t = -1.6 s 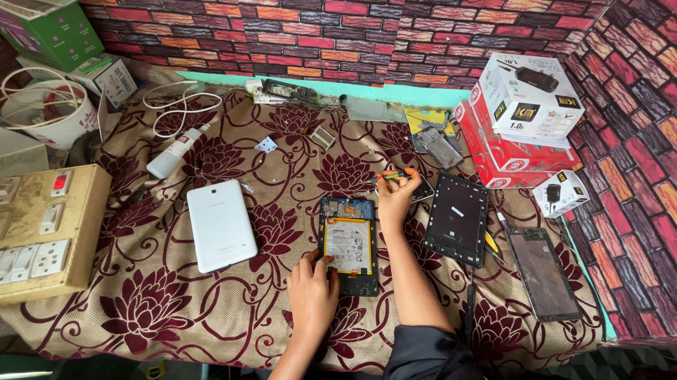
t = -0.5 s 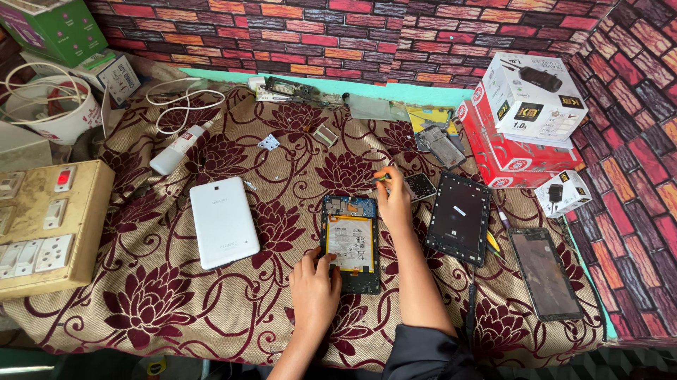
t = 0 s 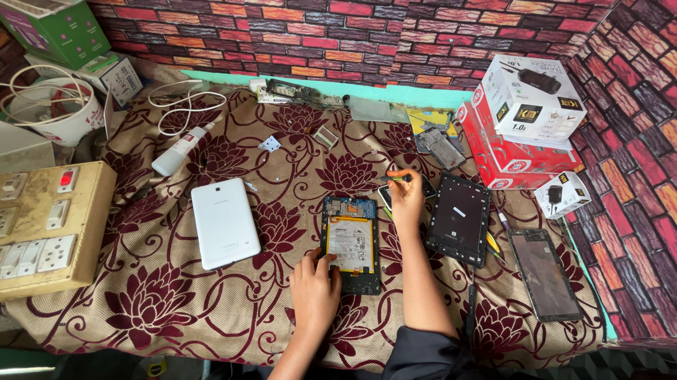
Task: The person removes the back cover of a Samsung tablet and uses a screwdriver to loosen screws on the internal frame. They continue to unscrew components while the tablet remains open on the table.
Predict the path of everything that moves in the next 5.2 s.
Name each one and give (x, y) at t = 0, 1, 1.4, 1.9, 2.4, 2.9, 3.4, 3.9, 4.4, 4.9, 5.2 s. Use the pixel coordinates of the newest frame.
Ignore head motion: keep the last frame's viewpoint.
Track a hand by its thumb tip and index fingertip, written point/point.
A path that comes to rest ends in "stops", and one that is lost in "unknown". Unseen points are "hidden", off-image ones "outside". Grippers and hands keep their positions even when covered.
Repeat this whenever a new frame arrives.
small green and yellow screwdriver: (392, 177) (385, 182) (390, 184) (392, 185) (376, 191) (362, 191) (359, 192) (358, 191) (353, 191) stops
left hand: (335, 270)/(329, 256) (356, 187)/(355, 180) (351, 186)/(353, 184) (345, 181)/(350, 176) (332, 233)/(321, 194) stops
right hand: (389, 182)/(397, 173) (381, 185)/(394, 177) (387, 186)/(400, 179) (388, 187)/(401, 180) (375, 193)/(396, 175) (363, 193)/(379, 174) (359, 193)/(373, 176) (359, 193)/(371, 175) (346, 192)/(360, 174) (352, 190)/(361, 171) (347, 194)/(360, 177)

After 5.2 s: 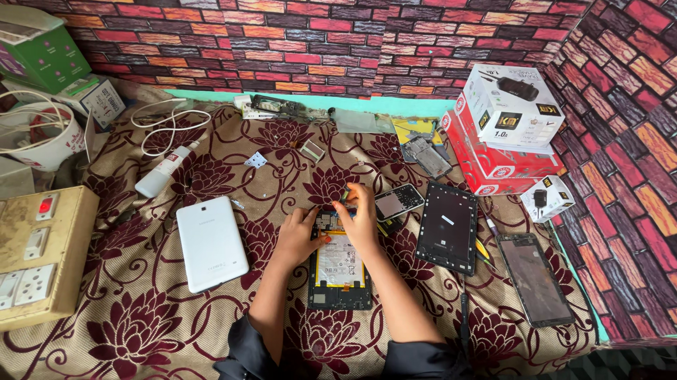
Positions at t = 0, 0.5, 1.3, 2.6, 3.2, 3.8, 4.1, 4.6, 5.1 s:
small green and yellow screwdriver: (342, 201) (345, 200) (347, 198) (338, 198) (340, 198) (337, 201) (344, 198) (343, 195) (375, 188)
right hand: (338, 205)/(350, 187) (339, 202)/(354, 183) (341, 202)/(355, 179) (332, 201)/(342, 177) (338, 204)/(345, 175) (328, 209)/(342, 180) (343, 201)/(353, 176) (338, 200)/(355, 175) (371, 190)/(399, 176)

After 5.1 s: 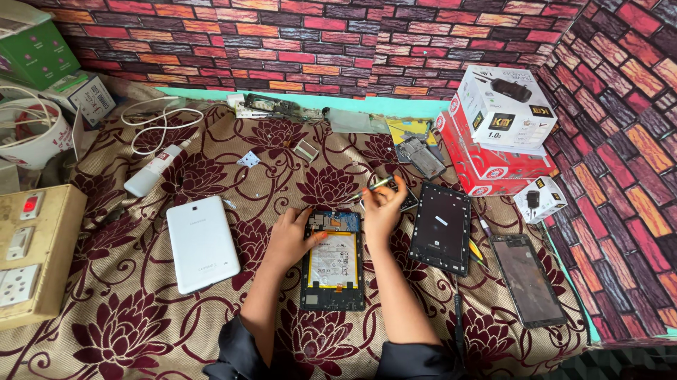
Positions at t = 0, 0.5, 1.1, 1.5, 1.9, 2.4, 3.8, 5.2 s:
small green and yellow screwdriver: (369, 189) (371, 193) (376, 193) (374, 192) (375, 194) (377, 196) (373, 211) (366, 213)
left hand: (325, 236)/(309, 207) (318, 232)/(308, 208) (319, 229)/(309, 208) (321, 227)/(314, 206) (343, 203)/(341, 192) (340, 200)/(344, 195) (319, 232)/(312, 210) (321, 233)/(313, 209)
right hand: (365, 190)/(394, 177) (374, 191)/(394, 188) (371, 197)/(387, 187) (371, 196)/(389, 186) (372, 196)/(392, 187) (377, 198)/(396, 191) (375, 210)/(398, 194) (365, 213)/(383, 191)

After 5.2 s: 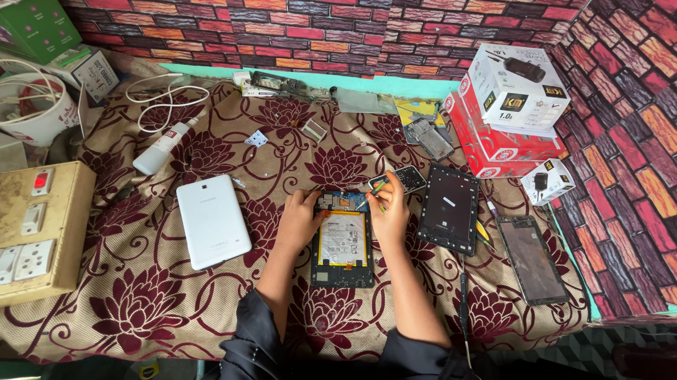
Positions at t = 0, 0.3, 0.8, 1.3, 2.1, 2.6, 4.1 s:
small green and yellow screwdriver: (371, 195) (372, 194) (367, 191) (365, 191) (365, 191) (363, 192) (357, 189)
right hand: (369, 195)/(388, 173) (369, 196)/(387, 173) (359, 197)/(376, 173) (360, 196)/(374, 172) (364, 195)/(375, 173) (361, 194)/(372, 174) (355, 193)/(360, 171)

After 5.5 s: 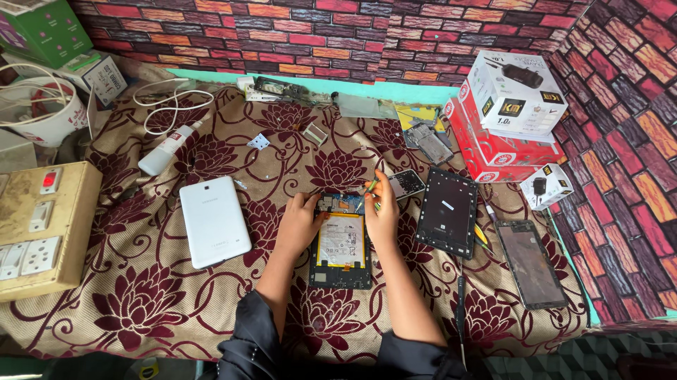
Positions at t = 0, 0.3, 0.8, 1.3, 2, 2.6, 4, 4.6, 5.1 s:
small green and yellow screwdriver: (367, 192) (366, 194) (368, 194) (370, 196) (367, 194) (366, 191) (368, 193) (376, 192) (388, 193)
left hand: (325, 215)/(318, 193) (325, 215)/(317, 194) (325, 214)/(318, 194) (326, 215)/(318, 194) (325, 214)/(318, 194) (325, 215)/(318, 194) (336, 210)/(334, 197) (334, 201)/(336, 195) (338, 185)/(342, 180)
right hand: (366, 195)/(378, 172) (358, 195)/(375, 173) (362, 194)/(378, 175) (363, 194)/(380, 176) (360, 195)/(373, 176) (366, 197)/(374, 171) (375, 190)/(396, 178) (382, 189)/(405, 179) (391, 191)/(413, 182)

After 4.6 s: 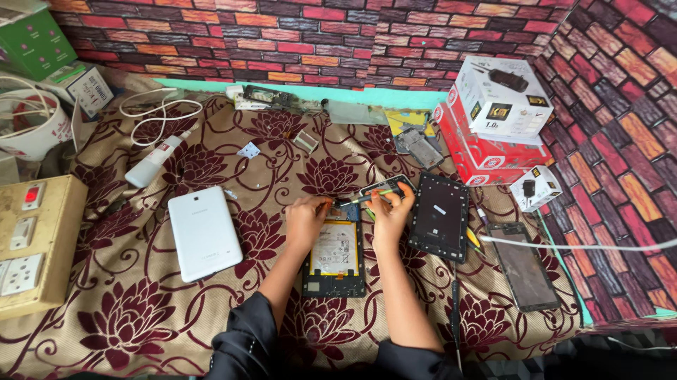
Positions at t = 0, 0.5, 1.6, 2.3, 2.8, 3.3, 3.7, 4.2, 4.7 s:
small green and yellow screwdriver: (369, 197) (381, 198) (369, 202) (374, 203) (376, 202) (379, 201) (361, 199) (346, 188) (357, 196)
left hand: (327, 207)/(329, 201) (330, 191)/(335, 186) (307, 216)/(307, 206) (313, 221)/(315, 212) (312, 226)/(315, 219) (310, 241)/(315, 220) (310, 246)/(314, 224) (312, 246)/(314, 225) (311, 247)/(319, 223)
right hand: (374, 194)/(397, 183) (384, 196)/(406, 186) (371, 199)/(390, 185) (378, 198)/(398, 185) (380, 198)/(402, 186) (384, 197)/(406, 186) (362, 199)/(380, 184) (344, 189)/(359, 171) (357, 194)/(375, 178)

